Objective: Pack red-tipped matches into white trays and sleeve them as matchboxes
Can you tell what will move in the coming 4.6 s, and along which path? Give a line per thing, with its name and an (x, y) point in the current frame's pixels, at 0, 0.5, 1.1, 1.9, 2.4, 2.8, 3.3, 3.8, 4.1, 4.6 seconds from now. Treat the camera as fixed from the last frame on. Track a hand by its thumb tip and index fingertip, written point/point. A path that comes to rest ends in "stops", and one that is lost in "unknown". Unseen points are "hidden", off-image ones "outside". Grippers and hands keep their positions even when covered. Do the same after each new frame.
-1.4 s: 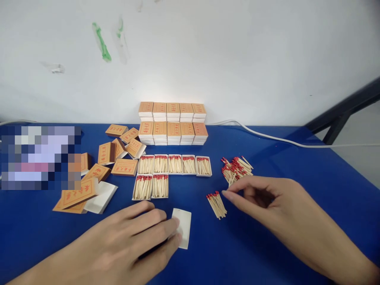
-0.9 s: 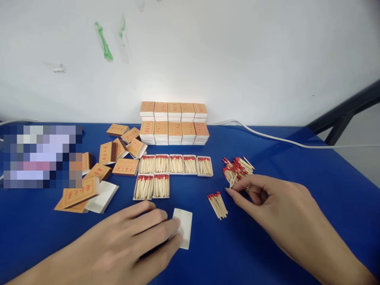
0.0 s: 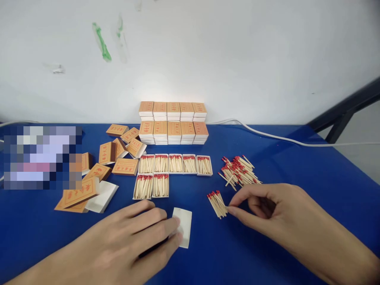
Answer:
red-tipped match: (225, 179) (225, 178) (222, 182) (222, 199) (223, 201) hidden hidden hidden hidden hidden
red-tipped match: hidden hidden hidden (223, 180) (220, 180) (220, 193) (223, 200) (223, 200) (223, 200) hidden
red-tipped match: hidden hidden hidden hidden hidden hidden (227, 177) (228, 178) (228, 178) (223, 196)
right hand: (227, 203)/(234, 212) (225, 178)/(238, 193) (231, 189)/(234, 198) (227, 203)/(236, 213) (231, 179)/(232, 189) (228, 194)/(233, 202) (231, 185)/(240, 196) (234, 178)/(242, 189) (233, 179)/(242, 189) (227, 195)/(235, 205)

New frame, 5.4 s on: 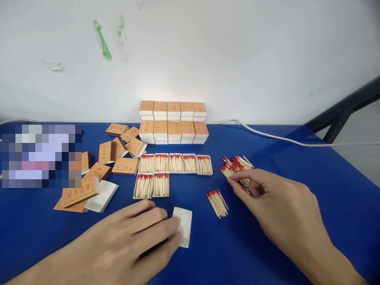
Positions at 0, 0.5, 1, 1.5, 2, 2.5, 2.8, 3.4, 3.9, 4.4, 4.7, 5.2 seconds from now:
red-tipped match: (226, 175) (226, 177) (225, 196) (226, 201) (226, 201) (226, 201) hidden hidden hidden hidden hidden hidden
red-tipped match: hidden hidden (229, 181) (229, 181) (229, 181) (226, 191) (226, 197) (224, 197) (224, 197) hidden hidden hidden
red-tipped match: hidden hidden hidden hidden hidden hidden hidden (244, 188) (244, 189) (232, 199) (225, 198) (225, 198)
right hand: (235, 175)/(233, 181) (234, 176)/(237, 189) (234, 200)/(238, 206) (233, 178)/(240, 188) (230, 176)/(235, 187) (229, 192)/(234, 198) (228, 197)/(234, 205) (236, 177)/(243, 189) (238, 180)/(243, 186) (226, 189)/(235, 199) (233, 182)/(236, 193) (246, 185)/(255, 186)

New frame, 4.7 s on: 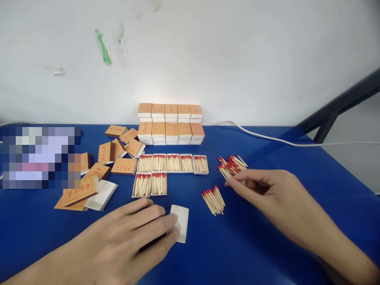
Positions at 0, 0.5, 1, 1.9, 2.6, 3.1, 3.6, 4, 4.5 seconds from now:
red-tipped match: hidden (243, 189) (243, 189) (238, 186) (227, 197) (224, 192) stops
right hand: (227, 180)/(231, 191) (239, 183)/(249, 185) (240, 184)/(245, 186) (236, 183)/(240, 184) (221, 187)/(230, 197) (225, 186)/(231, 193) (232, 173)/(238, 182) (233, 178)/(242, 186) (237, 180)/(244, 189)

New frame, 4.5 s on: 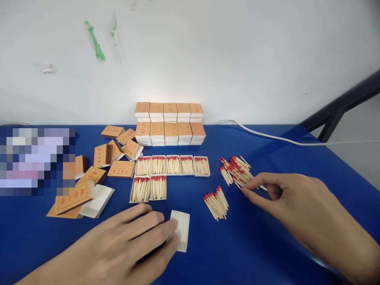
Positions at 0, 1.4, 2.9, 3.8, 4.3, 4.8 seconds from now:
red-tipped match: (240, 188) (226, 196) (226, 196) hidden hidden hidden
red-tipped match: hidden (240, 183) (228, 195) hidden hidden hidden
red-tipped match: hidden hidden (242, 184) (229, 193) stops
right hand: (241, 183)/(248, 192) (241, 177)/(241, 183) (241, 179)/(248, 188) (228, 189)/(233, 195) (238, 175)/(244, 180) (237, 182)/(245, 190)

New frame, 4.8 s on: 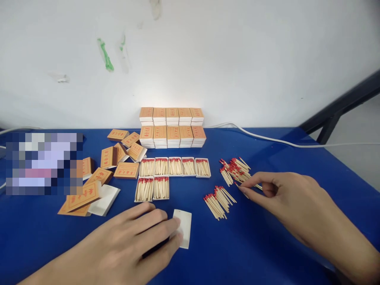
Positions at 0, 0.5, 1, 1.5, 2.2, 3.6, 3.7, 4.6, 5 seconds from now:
red-tipped match: (241, 189) (233, 192) (229, 192) (229, 192) hidden hidden hidden hidden hidden
red-tipped match: hidden hidden (240, 181) (241, 183) (229, 188) (229, 191) (229, 191) (229, 191) hidden
red-tipped match: hidden hidden hidden hidden hidden (230, 178) (230, 178) (229, 179) (224, 184)
right hand: (237, 183)/(245, 190) (228, 186)/(237, 194) (240, 175)/(246, 182) (240, 178)/(245, 186) (233, 182)/(234, 188) (234, 176)/(232, 181) (235, 176)/(232, 181) (236, 177)/(230, 180) (225, 180)/(230, 187)

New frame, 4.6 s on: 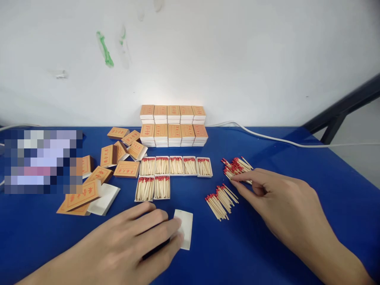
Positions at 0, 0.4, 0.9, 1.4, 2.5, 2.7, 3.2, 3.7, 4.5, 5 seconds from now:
red-tipped match: (232, 179) (227, 184) (227, 193) (230, 193) hidden hidden hidden hidden hidden hidden
red-tipped match: hidden hidden hidden (233, 177) (231, 178) (234, 177) (228, 186) (228, 189) stops
right hand: (239, 177)/(232, 180) (227, 180)/(232, 187) (225, 196)/(230, 202) (233, 174)/(236, 179) (240, 180)/(239, 184) (239, 180)/(238, 184) (230, 192)/(236, 199) (227, 193)/(235, 201) (230, 194)/(236, 202) (227, 195)/(232, 205)

